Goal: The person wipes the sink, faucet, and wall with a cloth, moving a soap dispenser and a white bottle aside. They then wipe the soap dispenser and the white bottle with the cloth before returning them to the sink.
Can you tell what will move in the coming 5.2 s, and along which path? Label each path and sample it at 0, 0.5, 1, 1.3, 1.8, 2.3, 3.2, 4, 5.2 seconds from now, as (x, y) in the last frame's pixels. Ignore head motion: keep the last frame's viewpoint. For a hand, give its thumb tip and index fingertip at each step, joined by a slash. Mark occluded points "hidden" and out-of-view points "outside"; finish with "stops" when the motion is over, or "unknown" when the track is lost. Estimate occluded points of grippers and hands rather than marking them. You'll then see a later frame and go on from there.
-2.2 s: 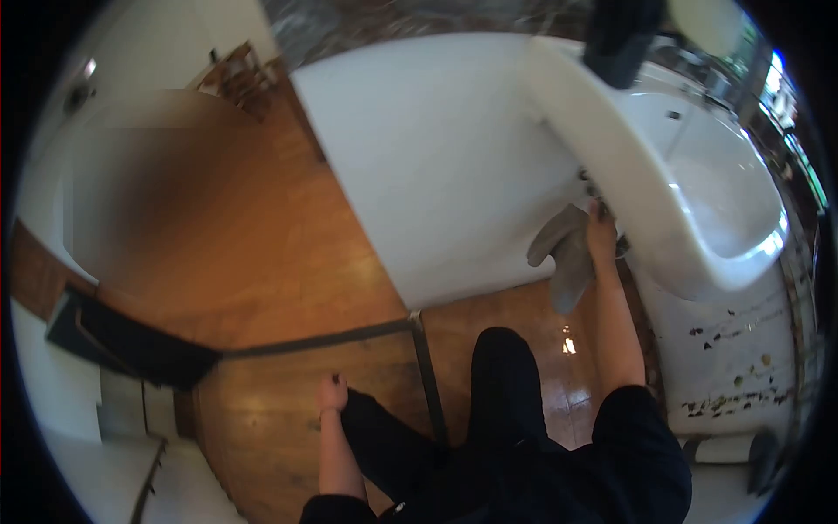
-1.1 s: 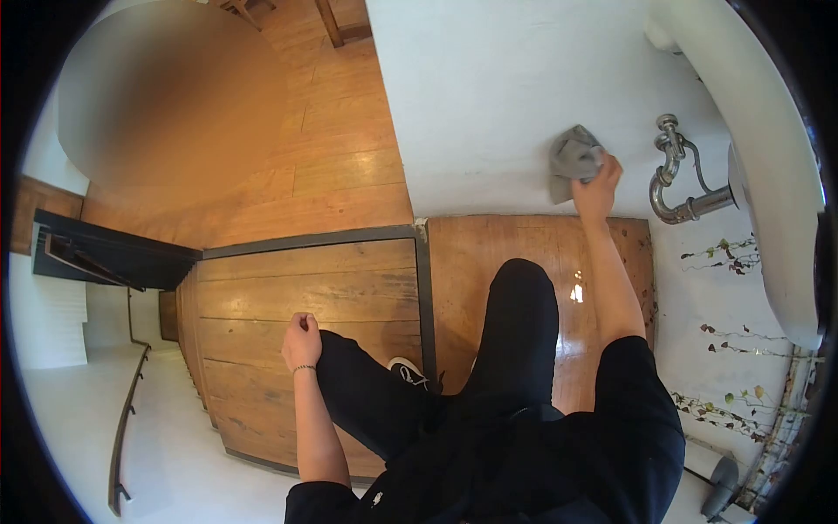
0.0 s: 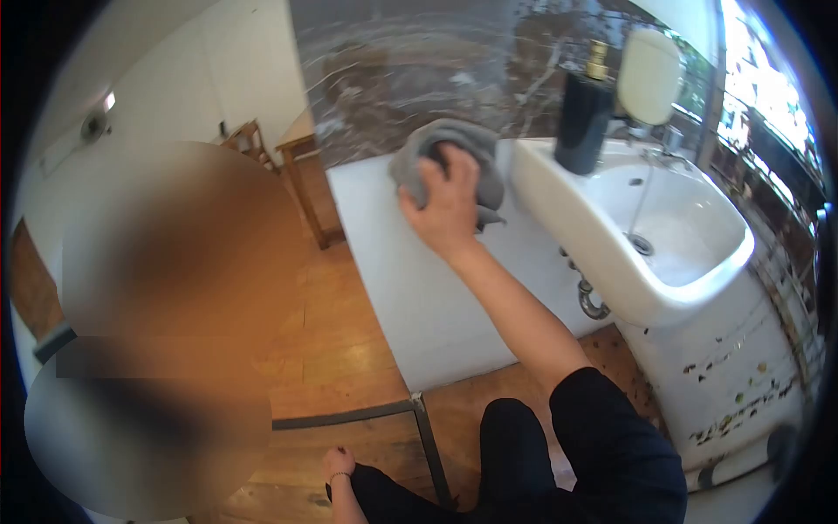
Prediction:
grey cloth: (448, 157) (549, 349) (753, 249) (740, 252) (606, 329) (731, 288) (494, 415) (520, 234) (564, 314)
left hand: (346, 446)/(342, 448) (344, 446)/(339, 448) (345, 446)/(343, 446) (347, 439)/(342, 440) (351, 436)/(347, 439) (348, 439)/(343, 440) (461, 425)/(455, 413) (519, 204)/(545, 186) (631, 334)/(633, 311)
right hand: (411, 186)/(431, 161) (597, 326)/(594, 320) (752, 253)/(753, 240) (758, 238)/(751, 233) (596, 331)/(607, 303) (745, 251)/(739, 235) (504, 392)/(512, 367) (657, 276)/(663, 237) (660, 280)/(660, 263)

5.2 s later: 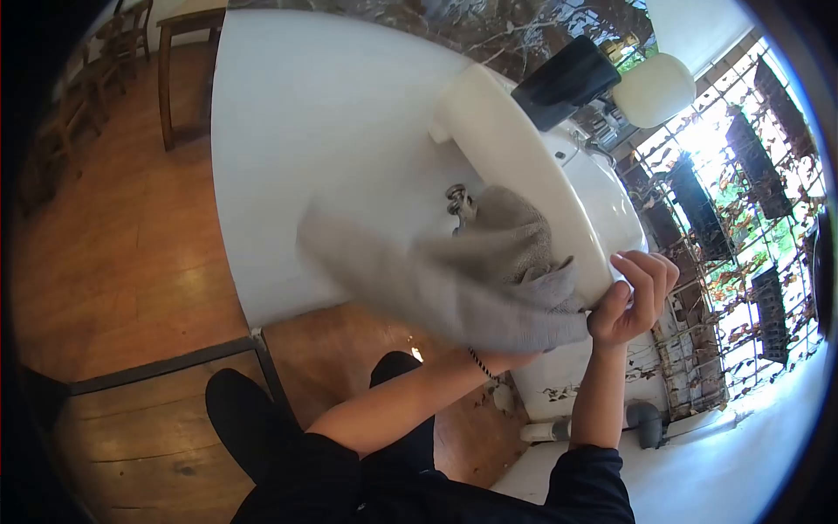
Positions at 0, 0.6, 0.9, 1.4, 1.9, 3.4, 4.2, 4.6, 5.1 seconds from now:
grey cloth: (465, 269) (486, 255) (448, 167) (497, 284) (501, 310) (484, 272) (551, 318) (621, 295) (602, 285)
left hand: (543, 306)/(545, 283) (510, 245)/(517, 226) (444, 100)/(470, 98) (559, 270)/(562, 249) (534, 354)/(544, 343) (565, 287)/(565, 267) (604, 377)/(612, 365) (621, 296)/(613, 248) (631, 301)/(627, 230)
right hand: (622, 273)/(617, 255) (624, 275)/(616, 258) (626, 275)/(617, 254) (630, 274)/(620, 250) (650, 276)/(639, 250) (644, 283)/(638, 260) (567, 335)/(562, 304) (631, 281)/(626, 285) (579, 298)/(623, 293)

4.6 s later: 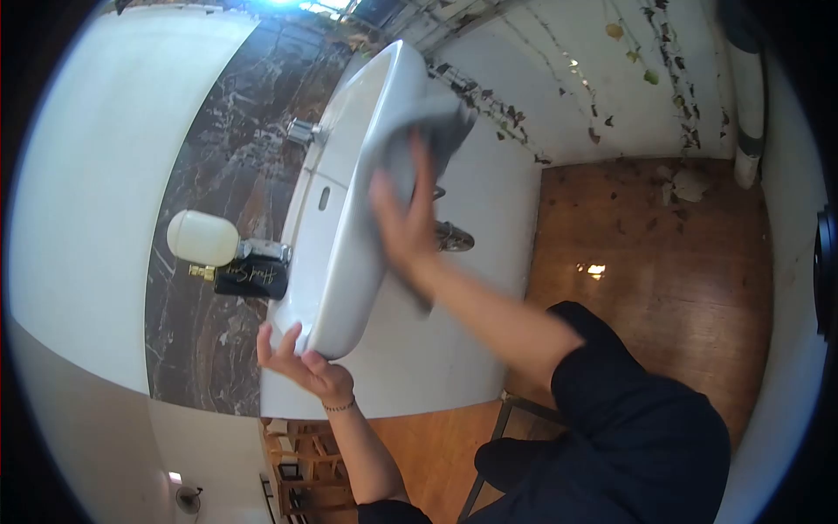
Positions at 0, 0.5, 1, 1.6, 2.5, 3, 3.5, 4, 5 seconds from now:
grey cloth: (419, 157) (355, 273) (323, 237) (339, 238) (285, 261) (327, 248) (431, 86) (436, 165) (425, 178)
left hand: (303, 352)/(294, 320) (282, 390)/(277, 309) (293, 406)/(261, 310) (294, 413)/(261, 311) (292, 413)/(244, 323) (302, 367)/(265, 317) (293, 357)/(281, 314) (295, 353)/(279, 316) (292, 364)/(289, 332)
right hand: (372, 179)/(415, 134) (336, 350)/(322, 309) (312, 347)/(298, 287) (337, 314)/(326, 254) (308, 357)/(286, 286) (330, 292)/(309, 248) (436, 75)/(409, 80) (407, 111)/(398, 109) (419, 194)/(421, 184)

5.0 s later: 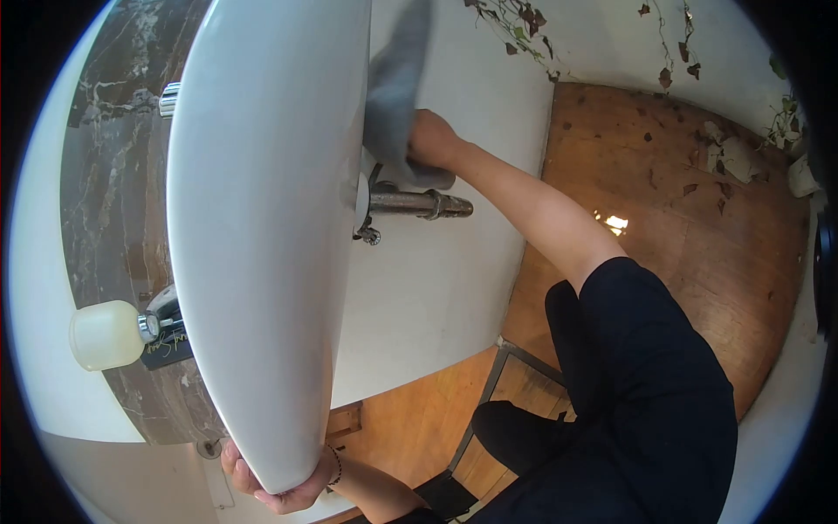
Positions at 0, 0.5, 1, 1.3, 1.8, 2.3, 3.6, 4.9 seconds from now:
grey cloth: (395, 111) (528, 162) (490, 143) (300, 38) (162, 442) (137, 437) hidden (112, 504)
black soap dispenser with gold pump: (168, 343) (168, 343) (168, 343) (168, 343) (168, 343) (172, 346) outside (122, 517)
left hand: (257, 489)/(238, 452) (266, 493)/(246, 457) (256, 490)/(230, 454) (260, 479)/(227, 467) (201, 453)/(184, 416) (168, 339)/(180, 338) unknown
right hand: (388, 138)/(390, 121) (492, 162)/(477, 133) (371, 177)/(366, 112) (261, 98)/(199, 49) (153, 390)/(143, 382) (156, 419)/(142, 399) unknown

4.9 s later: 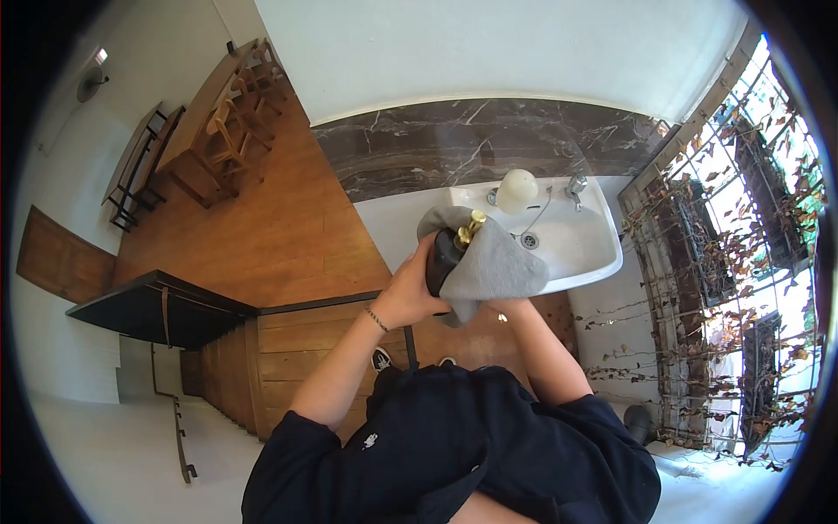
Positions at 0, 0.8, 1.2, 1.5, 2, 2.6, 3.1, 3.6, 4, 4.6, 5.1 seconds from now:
grey cloth: (490, 265) (496, 244) (451, 297) (469, 281) (465, 355) (469, 310) (533, 317) (565, 259) (532, 181) (542, 188) (522, 183)
black soap dispenser with gold pump: (449, 257) (454, 223) (440, 219) (429, 242) (472, 323) (449, 258) (474, 187) (481, 178) (477, 184) (476, 181) (464, 184)
left hand: (458, 302)/(440, 228) (440, 241)/(440, 193) (460, 244)/(434, 199) (462, 270)/(436, 214) (475, 334)/(475, 285) (465, 269)/(444, 235) (487, 204)/(471, 170) (491, 196)/(467, 160) (485, 203)/(463, 169) (494, 199)/(470, 170) (476, 199)/(460, 169)
right hand: (455, 274)/(462, 235) (461, 232)/(470, 216) (468, 264)/(456, 243) (477, 242)/(466, 230) (441, 280)/(428, 274) (474, 268)/(464, 269) (567, 306)/(556, 296) (545, 257)/(552, 250) (512, 178)/(516, 165) (516, 183)/(522, 165) (514, 178)/(514, 184)

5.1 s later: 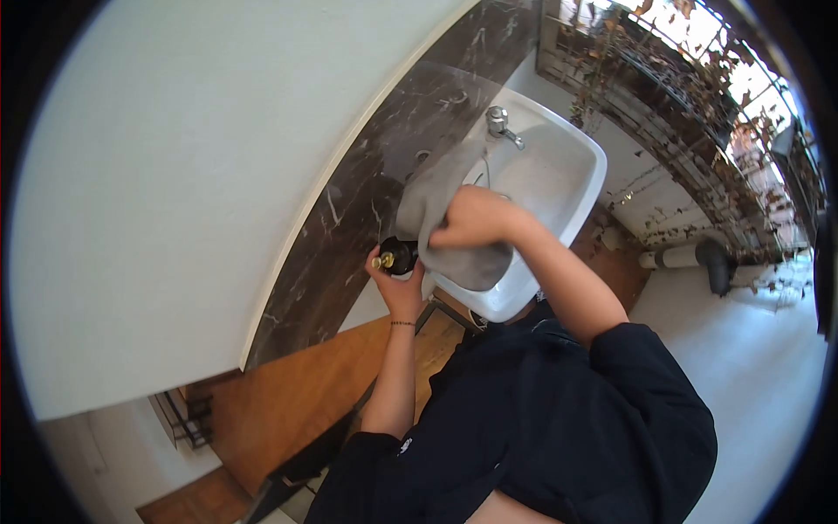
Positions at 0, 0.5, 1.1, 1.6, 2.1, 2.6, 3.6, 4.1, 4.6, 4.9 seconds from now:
grey cloth: (448, 220) (488, 245) (463, 240) (487, 256) (452, 177) (443, 204) (497, 116) (501, 128) (529, 109) (521, 107)
black soap dispenser with gold pump: (397, 257) (400, 273) (401, 283) (412, 298) (445, 354) (466, 351) (466, 346) stops
left hand: (421, 256)/(379, 244) (412, 281)/(373, 258) (412, 290)/(375, 267) (422, 299)/(382, 293) (454, 354)/(411, 356) (475, 354)/(432, 353) (477, 350)/(435, 349) (481, 340)/(441, 339) (475, 345)/(434, 348) (475, 344)/(435, 345)
right hand: (437, 233)/(442, 224) (443, 249)/(451, 218) (424, 215)/(440, 205) (506, 236)/(498, 231) (446, 197)/(440, 190) (430, 202)/(427, 218) (488, 111)/(481, 100) (482, 95)/(483, 94) (546, 70)/(535, 73) (501, 105)/(498, 98)

